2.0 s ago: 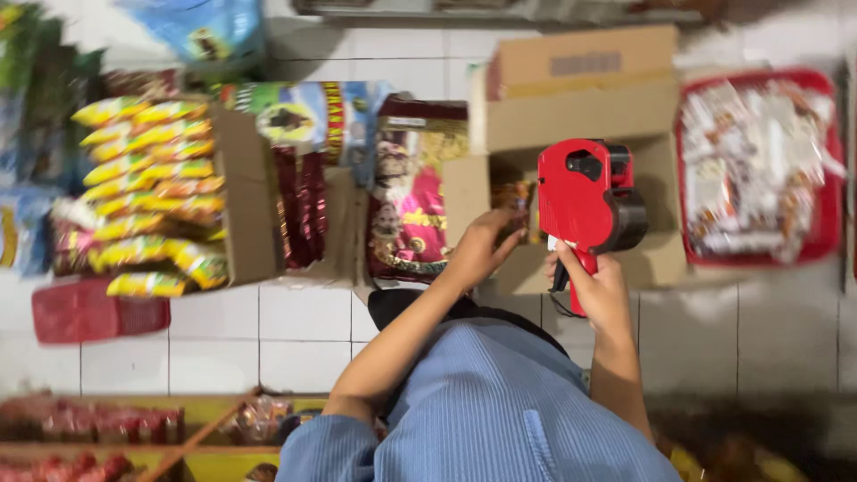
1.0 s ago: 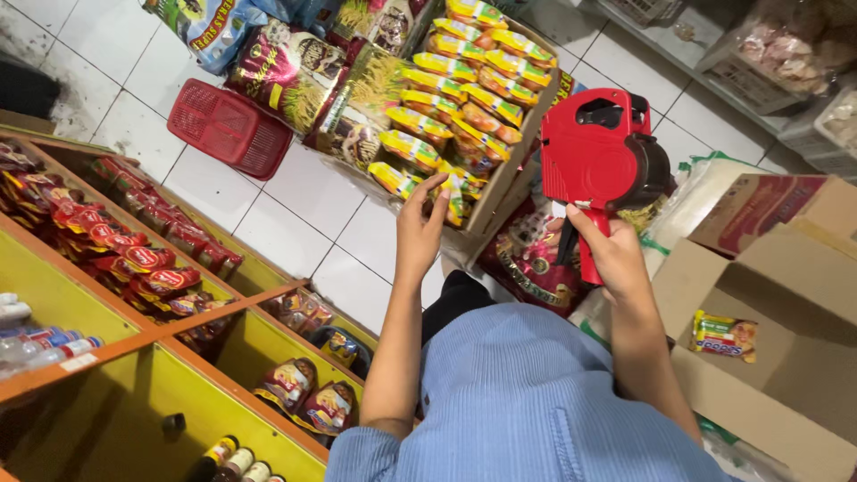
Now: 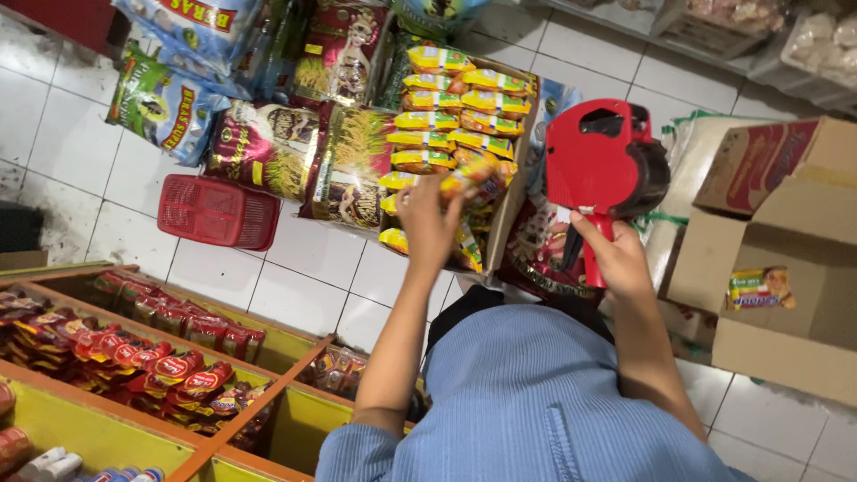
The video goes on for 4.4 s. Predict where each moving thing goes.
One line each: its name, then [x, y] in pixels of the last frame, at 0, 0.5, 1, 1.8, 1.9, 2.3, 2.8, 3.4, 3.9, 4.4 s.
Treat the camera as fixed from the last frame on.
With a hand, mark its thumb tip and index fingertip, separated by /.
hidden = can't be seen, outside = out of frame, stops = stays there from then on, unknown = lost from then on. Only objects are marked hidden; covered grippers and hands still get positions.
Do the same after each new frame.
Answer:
red price label gun: [593, 161] [679, 239] [809, 289] outside outside outside [777, 229] [579, 193] [565, 188] [559, 188]
yellow Mie Sedaap noodle packet: [470, 175] [551, 189] [684, 238] [755, 278] [773, 286] [754, 315] stops
left hand: [461, 197]/[447, 177] [535, 213]/[530, 193] [719, 263]/[707, 247] [803, 303]/[779, 285] [814, 312]/[799, 295] outside [629, 295]/[623, 277] [488, 279]/[484, 263] [516, 256]/[509, 246] [498, 253]/[500, 244]
right hand: [579, 217]/[568, 219] [644, 285]/[637, 280] [768, 342]/[778, 327] outside outside outside [749, 296]/[713, 278] [582, 247]/[547, 265] [564, 241]/[531, 258] [569, 240]/[526, 246]

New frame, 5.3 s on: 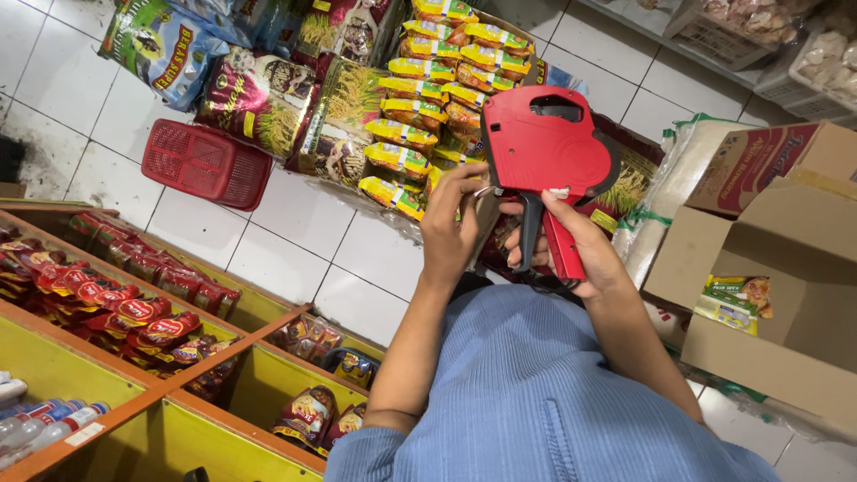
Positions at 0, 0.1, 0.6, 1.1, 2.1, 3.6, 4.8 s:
red price label gun: [545, 145] [547, 143] [537, 155] [518, 161] [514, 164] [781, 199] outside
yellow Mie Sedaap noodle packet: [435, 179] [435, 179] [435, 179] [435, 179] [435, 179] [608, 212] [714, 247]
small white price sticker: [483, 191] [483, 191] [447, 171] [399, 196] hidden hidden hidden
left hand: [471, 193]/[476, 184] [470, 195]/[478, 184] [437, 183]/[446, 172] [384, 207]/[387, 198] [395, 206]/[394, 196] [603, 216]/[604, 198] [801, 287]/[781, 263]
right hand: [554, 192]/[509, 205] [554, 193]/[509, 207] [554, 201]/[507, 221] [534, 204]/[493, 224] [527, 207]/[490, 225] [686, 247]/[691, 226] outside

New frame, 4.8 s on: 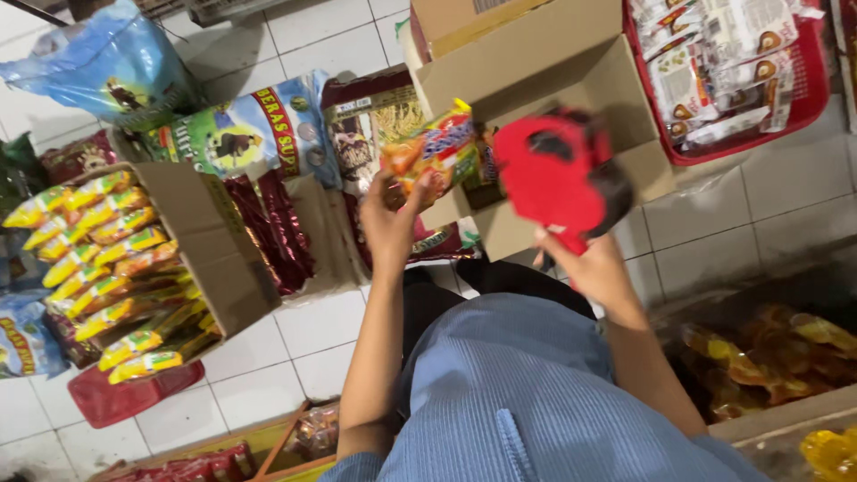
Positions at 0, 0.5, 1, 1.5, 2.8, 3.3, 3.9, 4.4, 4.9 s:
red price label gun: [556, 174] [575, 134] [334, 140] [138, 290] [154, 230] [228, 189] [290, 147] [277, 154] [324, 142]
yellow Mie Sedaap noodle packet: [431, 155] [491, 174] [510, 173] [528, 172] stops
yellow Mie Sedaap noodle packet: [137, 343] [137, 343] [137, 343] [137, 343] [191, 329] [238, 282] [231, 267] [273, 243] [301, 237]
left hand: [424, 180]/[408, 168] [491, 198]/[471, 172] [309, 267]/[296, 245] [145, 405]/[126, 399] [115, 429]/[80, 432] [144, 349]/[102, 334] [158, 318]/[150, 307] [193, 284]/[198, 263] [213, 278]/[219, 257]
right hand: [540, 235]/[542, 229] [554, 204]/[552, 196] [357, 222]/[353, 214] [192, 343]/[200, 339] [210, 280]/[214, 281] [253, 260]/[258, 236] [309, 208]/[325, 216] [293, 253]/[288, 220] [333, 237]/[327, 206]

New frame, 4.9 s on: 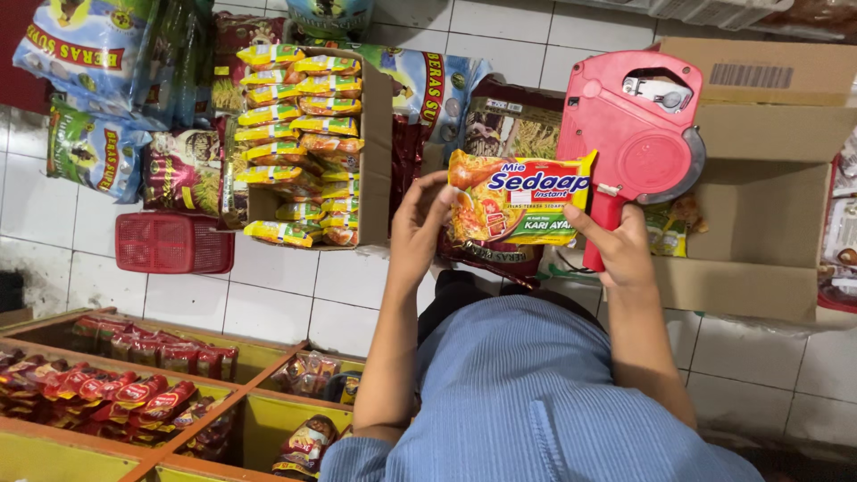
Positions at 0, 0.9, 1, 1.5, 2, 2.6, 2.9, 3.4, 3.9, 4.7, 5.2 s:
red price label gun: [627, 127] [672, 208] [668, 219] outside [838, 184] [469, 147] [366, 185] [344, 175] [384, 149] [435, 130] [419, 205]
yellow Mie Sedaap noodle packet: [520, 198] [575, 197] [586, 193] [649, 209] [649, 268] stops
yellow Mie Sedaap noodle packet: [279, 233] [279, 233] [279, 233] [279, 233] [279, 233] [279, 233] [279, 233] [303, 248] [316, 223] [377, 215] [356, 230]
left hand: [449, 193]/[453, 177] [590, 211]/[576, 186] [607, 212]/[592, 192] [642, 227]/[622, 211] [660, 225]/[656, 209] [380, 264]/[380, 252] [288, 302]/[278, 257] [295, 267]/[304, 243] [258, 240]/[260, 223] [347, 247]/[350, 229] [341, 254]/[340, 245]
right hand: [570, 213]/[576, 183] [645, 270]/[648, 255] [651, 276]/[659, 259] [795, 274]/[784, 270] [768, 246]/[761, 234] [476, 217]/[468, 215] [387, 248]/[385, 247] [365, 233]/[367, 238] [390, 212]/[389, 210] [420, 210]/[424, 181] [419, 273]/[416, 258]

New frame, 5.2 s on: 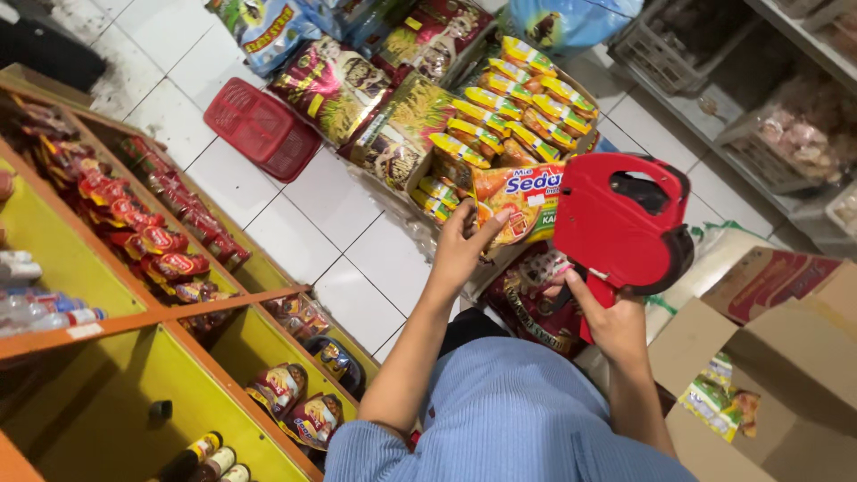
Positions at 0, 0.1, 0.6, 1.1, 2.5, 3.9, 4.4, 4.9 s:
red price label gun: [617, 221] [603, 220] [550, 220] [545, 233] outside [602, 165] [675, 188] [820, 322]
yellow Mie Sedaap noodle packet: [518, 204] [505, 206] [464, 208] [479, 167] [755, 385] [695, 385] [695, 385] hidden
yellow Mie Sedaap noodle packet: [459, 150] [459, 150] [459, 150] [459, 150] [459, 150] [457, 134] [522, 164] [670, 307]
left hand: [505, 216]/[497, 206] [495, 222]/[485, 211] [461, 224]/[456, 210] [465, 194]/[459, 185] [761, 418]/[769, 386] [448, 162]/[472, 137] [491, 181]/[503, 149] [678, 291]/[672, 282]
right hand: [572, 276]/[575, 262] [565, 276]/[569, 266] [532, 282]/[539, 258] [537, 290]/[546, 268] outside [568, 221]/[561, 217] [633, 234]/[621, 232] [716, 358]/[744, 341]

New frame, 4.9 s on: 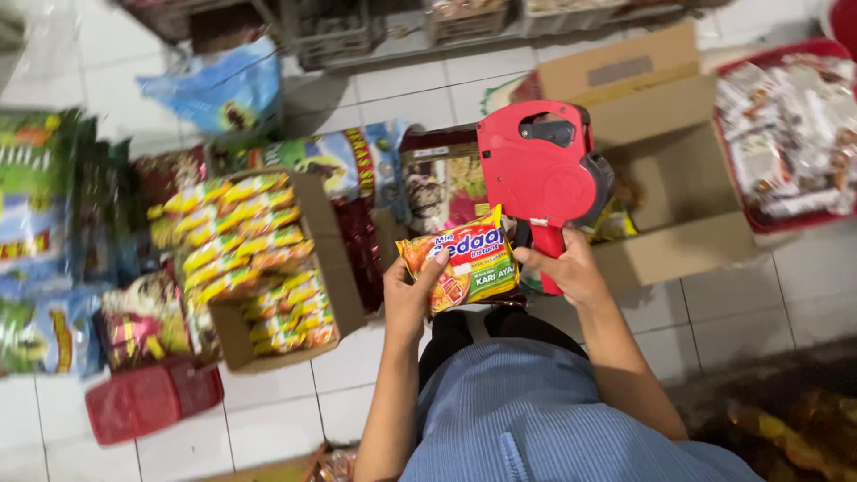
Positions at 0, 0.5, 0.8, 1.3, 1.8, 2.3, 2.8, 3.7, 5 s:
red price label gun: [536, 163] [737, 176] [774, 177] [818, 184] [800, 193] [825, 224] [797, 233] [750, 226] [700, 166]
yellow Mie Sedaap noodle packet: [459, 262] [615, 245] [661, 248] [697, 255] [686, 262] [685, 266] [648, 223] [638, 181] [662, 229]
left hand: [443, 256]/[441, 247] [608, 232]/[604, 229] [663, 231]/[654, 229] [696, 239]/[683, 235] [676, 245]/[670, 227] [667, 247]/[664, 240] [626, 234]/[615, 232] [624, 193]/[604, 189] [660, 226]/[644, 196]
right hand: [521, 255]/[523, 221] [675, 244]/[679, 223] [720, 240]/[719, 225] [758, 251]/[754, 232] [742, 262]/[742, 244] [738, 289]/[752, 264] [748, 282]/[731, 282] [720, 276]/[705, 282] [686, 231]/[673, 232]

